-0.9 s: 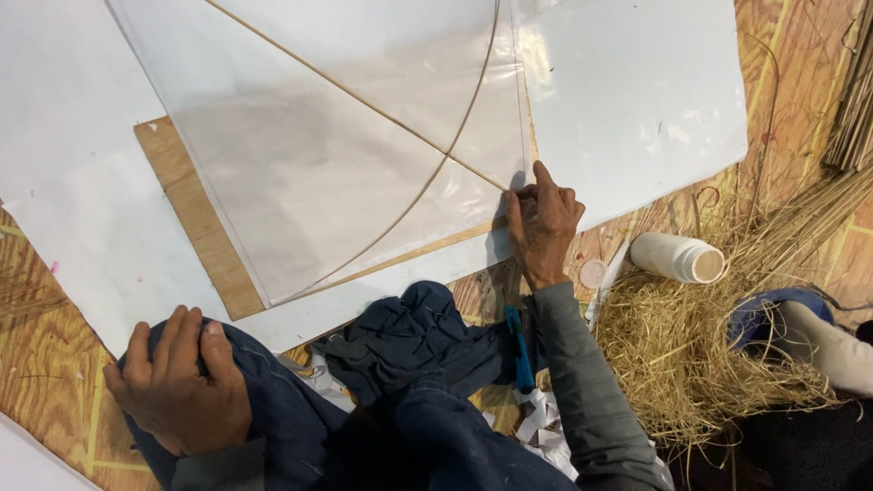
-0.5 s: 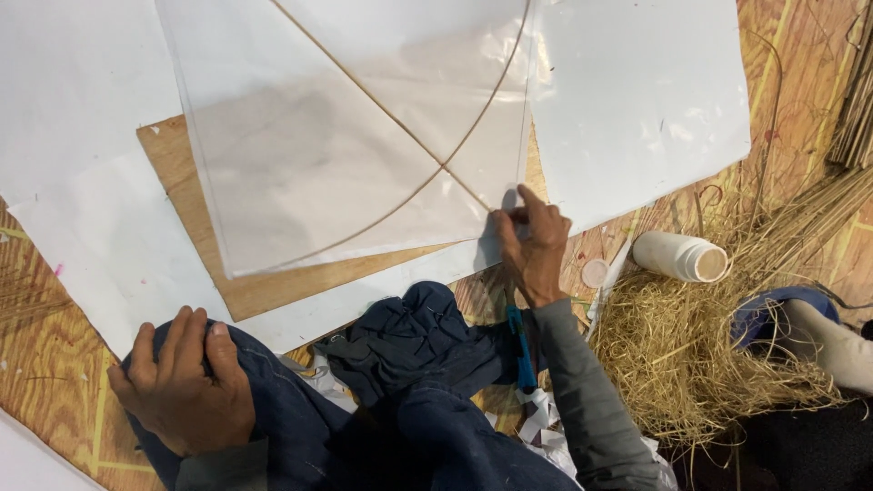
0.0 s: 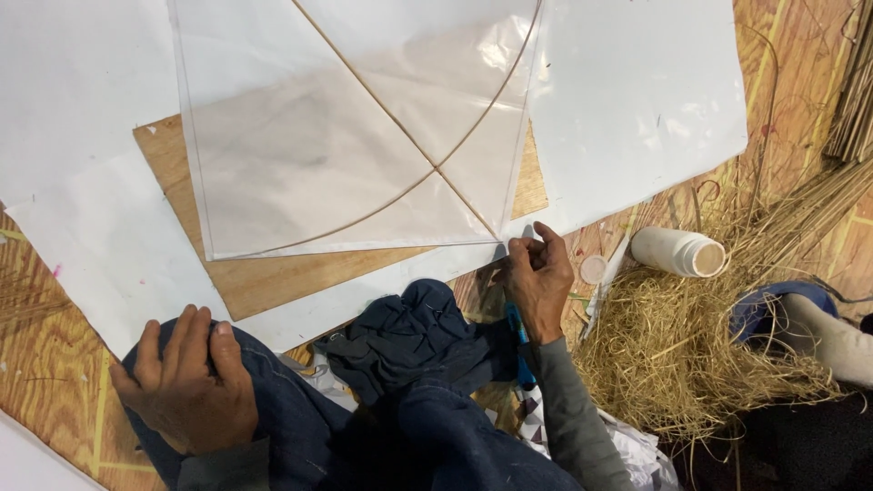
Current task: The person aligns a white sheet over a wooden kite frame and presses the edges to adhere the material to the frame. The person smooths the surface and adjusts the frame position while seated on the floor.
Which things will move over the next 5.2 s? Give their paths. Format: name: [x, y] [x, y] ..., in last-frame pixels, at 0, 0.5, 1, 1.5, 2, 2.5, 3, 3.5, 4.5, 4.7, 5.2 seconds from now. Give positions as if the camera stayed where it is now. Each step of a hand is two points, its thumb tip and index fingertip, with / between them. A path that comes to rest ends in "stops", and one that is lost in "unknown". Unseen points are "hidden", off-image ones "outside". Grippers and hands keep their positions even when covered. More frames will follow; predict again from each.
white kite with bamboo frame: [368, 91] [371, 94] [352, 96] [340, 100] [338, 120] [330, 121] [333, 90] [312, 85] [294, 90] stops
left hand: [220, 327]/[208, 314] [392, 311]/[405, 292] [453, 266]/[451, 261] [446, 268]/[430, 248] [417, 315]/[398, 286] [367, 320]/[349, 299] [300, 279]/[282, 270] [262, 266]/[229, 259] [435, 214]/[452, 209] [451, 214]/[454, 207] [466, 209]/[451, 205]
right hand: [517, 242]/[535, 224] [507, 235]/[530, 215] [469, 263]/[497, 234] [489, 231]/[508, 213] [521, 157]/[519, 157] [535, 138]/[550, 135] [536, 171]/[554, 164] [517, 179]/[539, 171] [507, 187]/[532, 170] [506, 189]/[531, 172] [509, 188]/[537, 179]

